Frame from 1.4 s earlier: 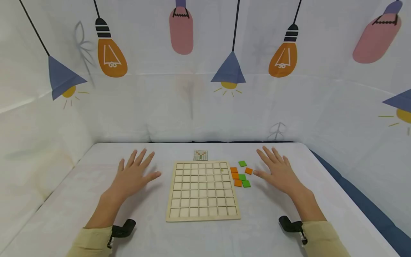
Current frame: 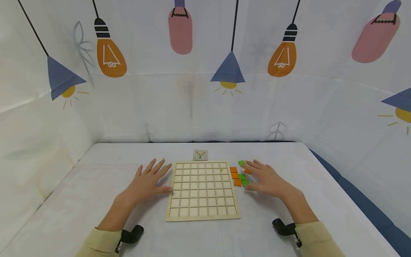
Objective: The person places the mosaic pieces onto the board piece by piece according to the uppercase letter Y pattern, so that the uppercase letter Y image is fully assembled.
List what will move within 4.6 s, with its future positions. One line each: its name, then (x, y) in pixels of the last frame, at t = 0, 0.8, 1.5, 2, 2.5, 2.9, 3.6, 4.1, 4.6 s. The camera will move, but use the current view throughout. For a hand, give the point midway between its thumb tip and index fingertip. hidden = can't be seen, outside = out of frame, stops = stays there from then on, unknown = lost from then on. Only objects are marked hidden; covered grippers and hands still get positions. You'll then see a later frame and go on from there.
left hand: (170, 179) (173, 187) (173, 190) stops
right hand: (245, 178) (247, 184) (249, 186) (247, 188) (247, 189) (248, 189) (248, 187) (247, 186) (243, 183)

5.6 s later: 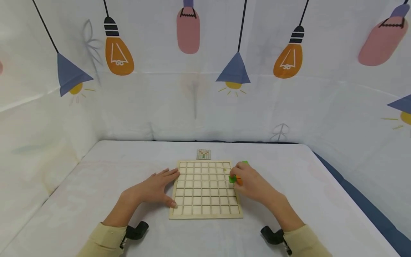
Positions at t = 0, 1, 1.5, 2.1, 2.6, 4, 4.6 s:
green square mosaic tile: (232, 179) (226, 187) (224, 190) (219, 194) (211, 199) (208, 201) (207, 200)
right hand: (235, 184) (227, 192) (226, 194) (220, 199) (213, 203) (210, 207) (208, 207)

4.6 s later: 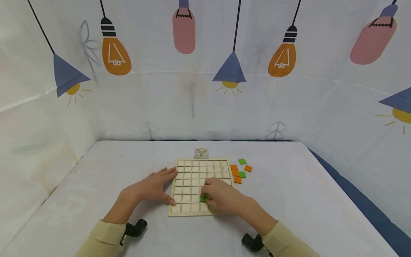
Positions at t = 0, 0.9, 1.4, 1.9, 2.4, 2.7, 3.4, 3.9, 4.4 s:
right hand: (205, 204) (212, 199) (222, 193) (233, 185) (240, 180) (242, 178) stops

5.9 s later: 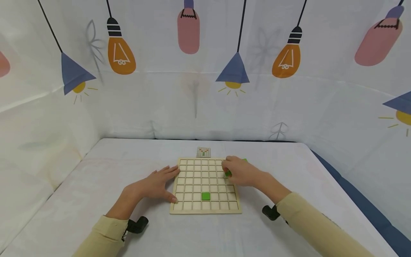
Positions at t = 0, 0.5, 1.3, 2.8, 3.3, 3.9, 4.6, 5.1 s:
green square mosaic tile: (229, 173) (222, 177) (215, 184) (206, 187) stops
right hand: (230, 178) (223, 181) (216, 189) (206, 193) (204, 192) (204, 191) (208, 186) (215, 183)

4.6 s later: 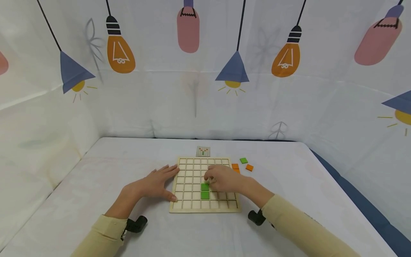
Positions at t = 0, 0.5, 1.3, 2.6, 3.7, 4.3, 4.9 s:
right hand: (208, 185) (214, 182) (226, 172) (246, 162) (246, 164) (246, 165) (241, 165)

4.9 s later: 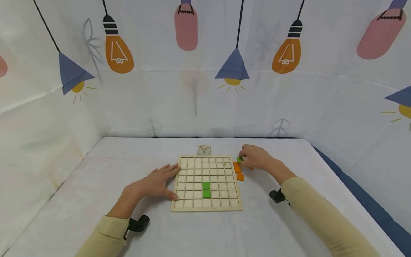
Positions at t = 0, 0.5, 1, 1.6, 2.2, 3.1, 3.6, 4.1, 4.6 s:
green square mosaic tile: (240, 159) (234, 161) (228, 164) (222, 169) (218, 172) (211, 175) (209, 177) stops
right hand: (242, 163) (235, 165) (229, 168) (224, 173) (218, 177) (212, 179) (209, 180) stops

